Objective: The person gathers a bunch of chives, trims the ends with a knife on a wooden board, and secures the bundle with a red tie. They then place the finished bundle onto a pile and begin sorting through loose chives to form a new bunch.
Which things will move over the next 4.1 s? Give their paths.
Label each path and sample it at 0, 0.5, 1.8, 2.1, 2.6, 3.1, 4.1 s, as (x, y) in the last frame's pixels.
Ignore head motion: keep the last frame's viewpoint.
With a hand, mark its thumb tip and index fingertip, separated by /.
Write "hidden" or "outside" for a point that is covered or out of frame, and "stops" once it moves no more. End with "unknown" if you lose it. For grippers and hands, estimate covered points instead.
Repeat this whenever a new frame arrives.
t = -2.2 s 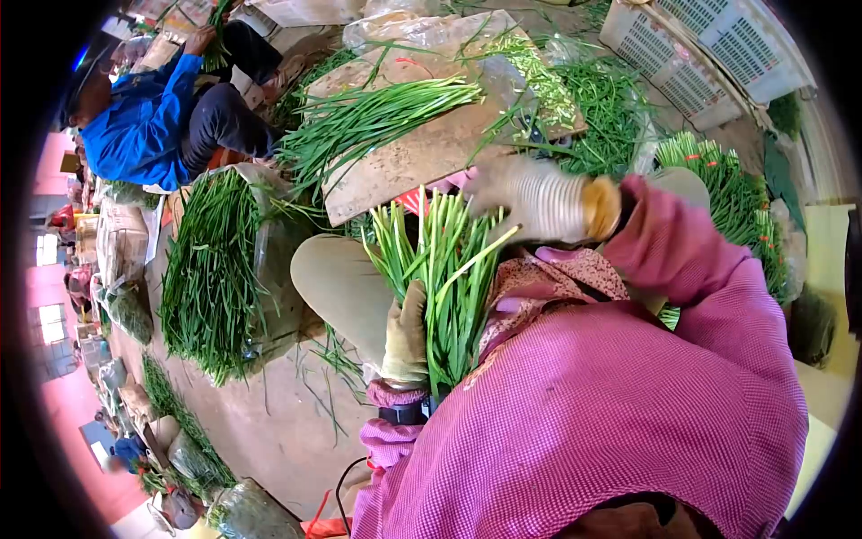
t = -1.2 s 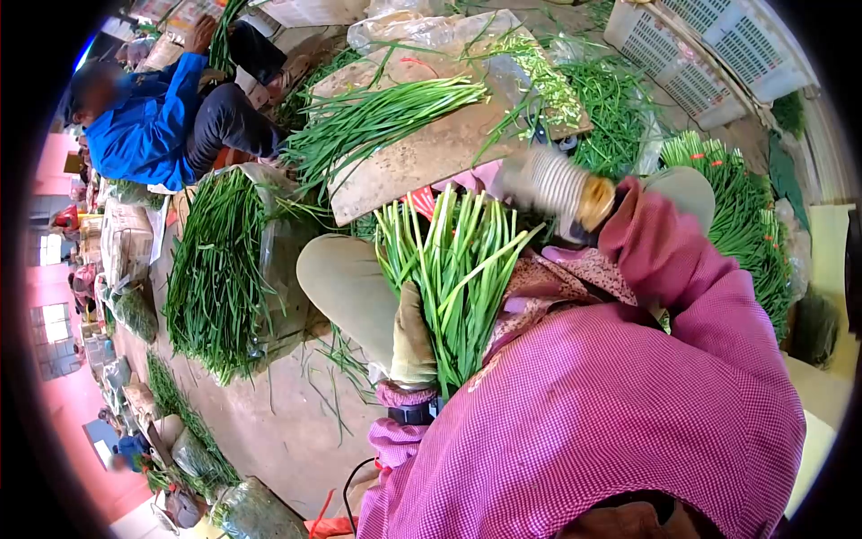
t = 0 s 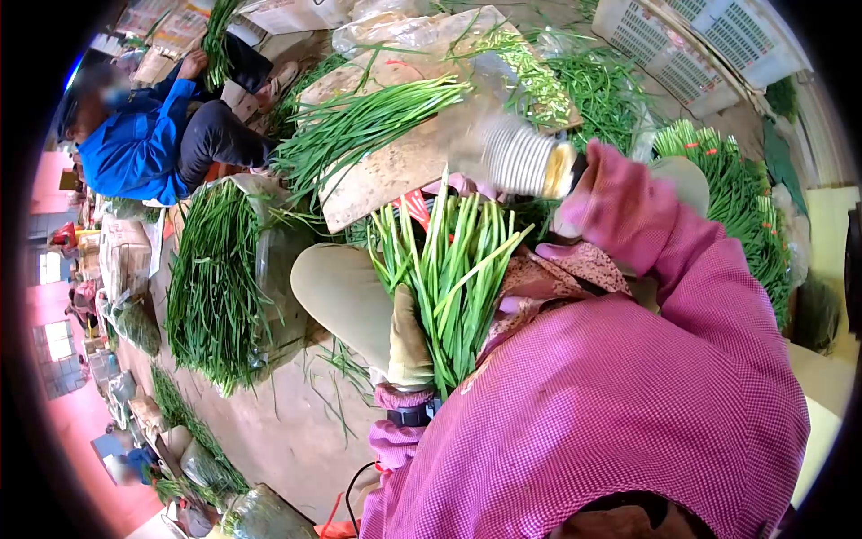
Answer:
bunch of green chives: (448, 286) (448, 286) (410, 295) (402, 302) (410, 309) (382, 331) (160, 228)
left hand: (400, 283)/(429, 266) (410, 291)/(428, 272) (419, 315)/(401, 281) (402, 310)/(348, 265) (433, 291)/(378, 256) (359, 308)/(384, 289) (132, 219)/(159, 189)
right hand: (470, 153)/(466, 146) (511, 268)/(504, 263) (402, 231)/(403, 238) (394, 258)/(372, 257) (364, 261)/(360, 254) (387, 296)/(361, 261) (451, 83)/(454, 68)

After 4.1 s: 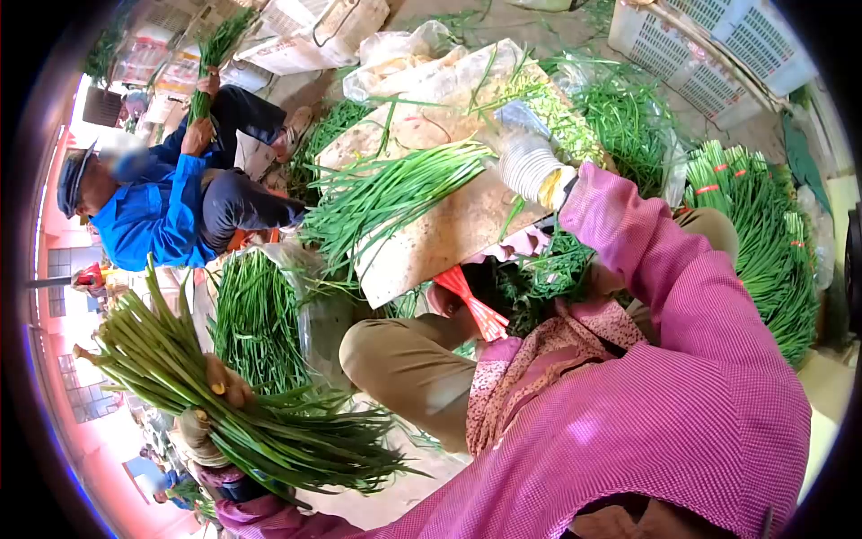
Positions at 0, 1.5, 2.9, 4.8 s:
bunch of green chives: (222, 404) (386, 203) (389, 194) (404, 192)
left hand: (194, 410)/(203, 357) (405, 183)/(392, 142) (398, 160)/(377, 150) (424, 188)/(394, 159)
right hand: (482, 157)/(483, 135) (447, 179)/(448, 175) (441, 178)/(437, 170) (430, 175)/(431, 188)

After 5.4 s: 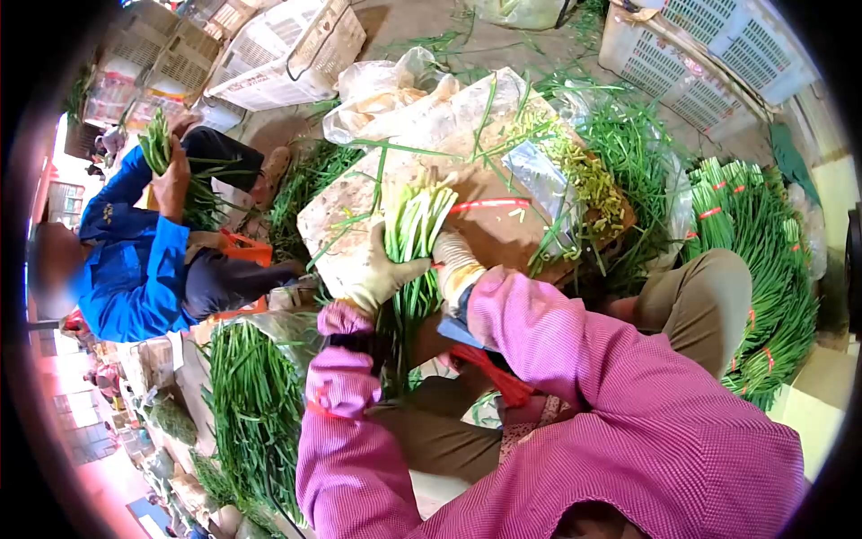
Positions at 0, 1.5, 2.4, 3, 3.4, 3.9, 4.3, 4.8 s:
bunch of green chives: (408, 263) (410, 307) (414, 303) (404, 302) (408, 280) (410, 290) (400, 294) (394, 292)
red tie: (471, 206) (496, 280) stops
left hand: (428, 261)/(384, 221) (479, 287)/(473, 244) (495, 290)/(487, 256) (476, 267)/(429, 217) (477, 267)/(427, 217) (484, 278)/(436, 222) (474, 276)/(417, 230) (461, 275)/(429, 229)
right hand: (425, 215)/(413, 221) (489, 286)/(488, 286) (515, 269)/(535, 273) (446, 233)/(457, 217) (510, 140)/(501, 144) (483, 189)/(492, 186) (404, 213)/(420, 199) (398, 212)/(408, 205)

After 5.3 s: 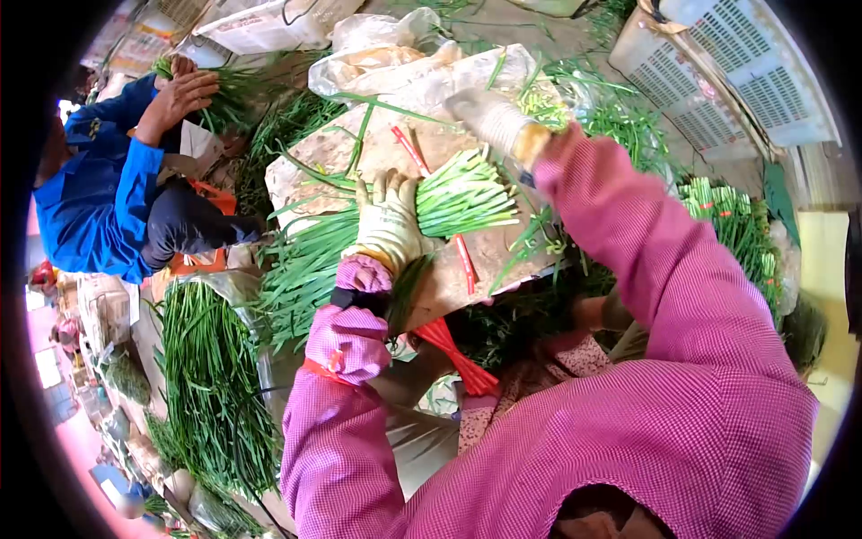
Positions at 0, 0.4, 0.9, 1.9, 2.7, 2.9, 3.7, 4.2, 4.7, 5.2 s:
bunch of green chives: (370, 236) (377, 243) (380, 244) (356, 270) (379, 248) (384, 246) (380, 252) (377, 254) (360, 259) (367, 264)
red tie: (463, 256) (463, 256) (463, 256) (463, 256) (463, 256) (463, 256) (463, 256) (471, 272) (410, 156) (481, 246)
left hand: (437, 236)/(415, 173) (443, 248)/(419, 176) (442, 238)/(422, 179) (439, 239)/(429, 217) (455, 255)/(424, 186) (456, 248)/(424, 185) (453, 249)/(425, 178) (453, 245)/(423, 179) (455, 239)/(419, 185) (463, 250)/(418, 195)
right hand: (450, 104)/(449, 103) (494, 160)/(491, 156) (578, 94)/(590, 83) (432, 207)/(426, 157) (532, 154)/(529, 132) (564, 170)/(560, 155) (507, 204)/(514, 199) (466, 291)/(470, 307) (431, 233)/(447, 238) (402, 159)/(406, 154)

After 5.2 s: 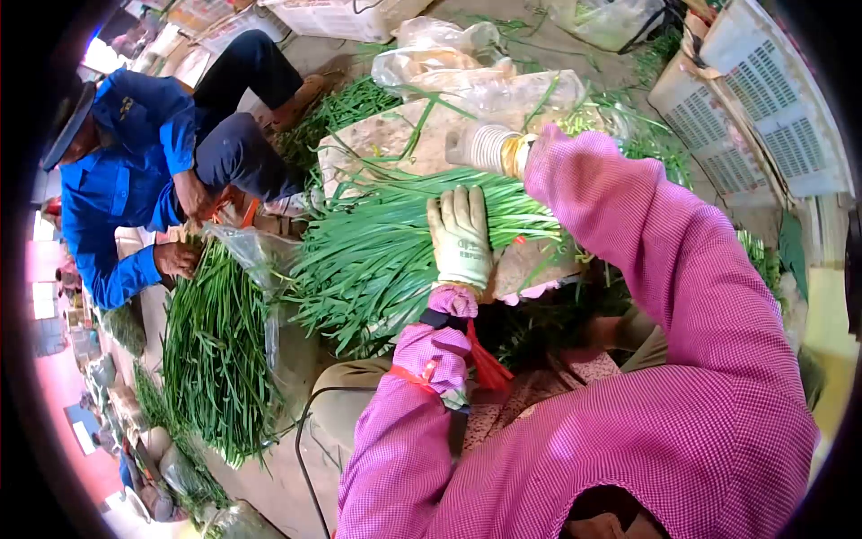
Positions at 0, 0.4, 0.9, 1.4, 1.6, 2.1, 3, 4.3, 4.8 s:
bunch of green chives: (411, 240) (419, 234) (410, 245) (400, 231) (402, 231) (399, 229) (382, 255) (391, 263) (399, 260)
red tie: (519, 241) (516, 241) (514, 250) (511, 246) (509, 239) (500, 228) (482, 219) (493, 225) (503, 260)
left hand: (502, 243)/(472, 183) (498, 239)/(474, 182) (492, 237)/(465, 190) (495, 228)/(472, 163) (492, 224)/(470, 167) (495, 240)/(469, 172) (495, 238)/(465, 199) (504, 261)/(484, 206) (506, 248)/(487, 206)
right hand: (460, 150)/(463, 148) (458, 153)/(463, 147) (473, 183)/(483, 182) (522, 196)/(509, 173) (527, 264)/(521, 240) (490, 202)/(494, 205) (462, 185)/(471, 178) (520, 234)/(515, 215) (541, 231)/(530, 216)

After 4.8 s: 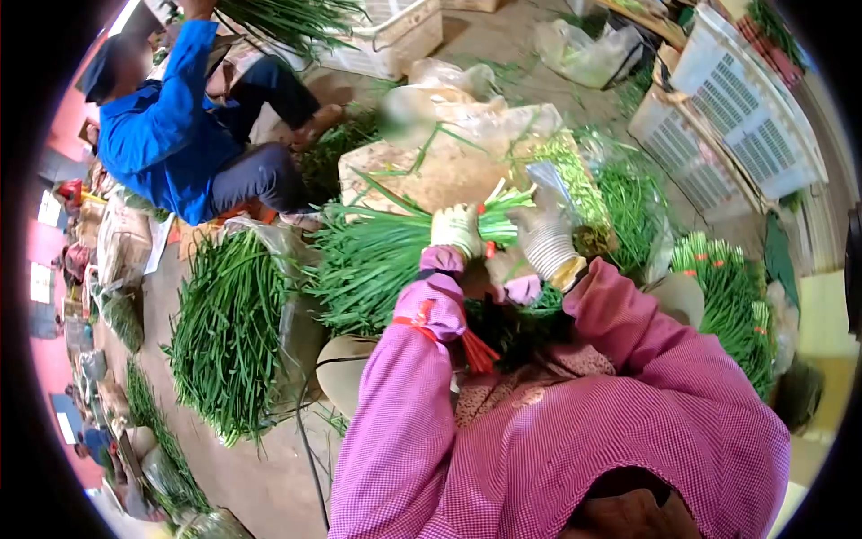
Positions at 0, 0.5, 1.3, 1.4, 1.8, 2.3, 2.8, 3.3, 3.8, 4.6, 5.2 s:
bunch of green chives: (404, 249) (391, 252) (391, 260) (392, 257) (401, 252) (401, 249) (408, 238) (403, 248) (398, 250) (413, 229) (423, 256)
left hand: (492, 241)/(477, 207) (482, 247)/(471, 211) (492, 251)/(471, 210) (491, 250)/(470, 209) (488, 243)/(473, 196) (492, 242)/(479, 228) (488, 220)/(487, 211) (479, 211)/(478, 209) (476, 208)/(479, 201) (480, 212)/(477, 209) (502, 211)/(498, 211)
right hand: (519, 220)/(509, 209) (497, 268)/(490, 242) (477, 207)/(485, 200) (478, 209)/(486, 208) (483, 222)/(486, 216) (484, 214)/(487, 209) (486, 211)/(488, 206) (490, 201)/(491, 198) (493, 216)/(493, 213) (479, 224)/(485, 230) (520, 196)/(513, 190)

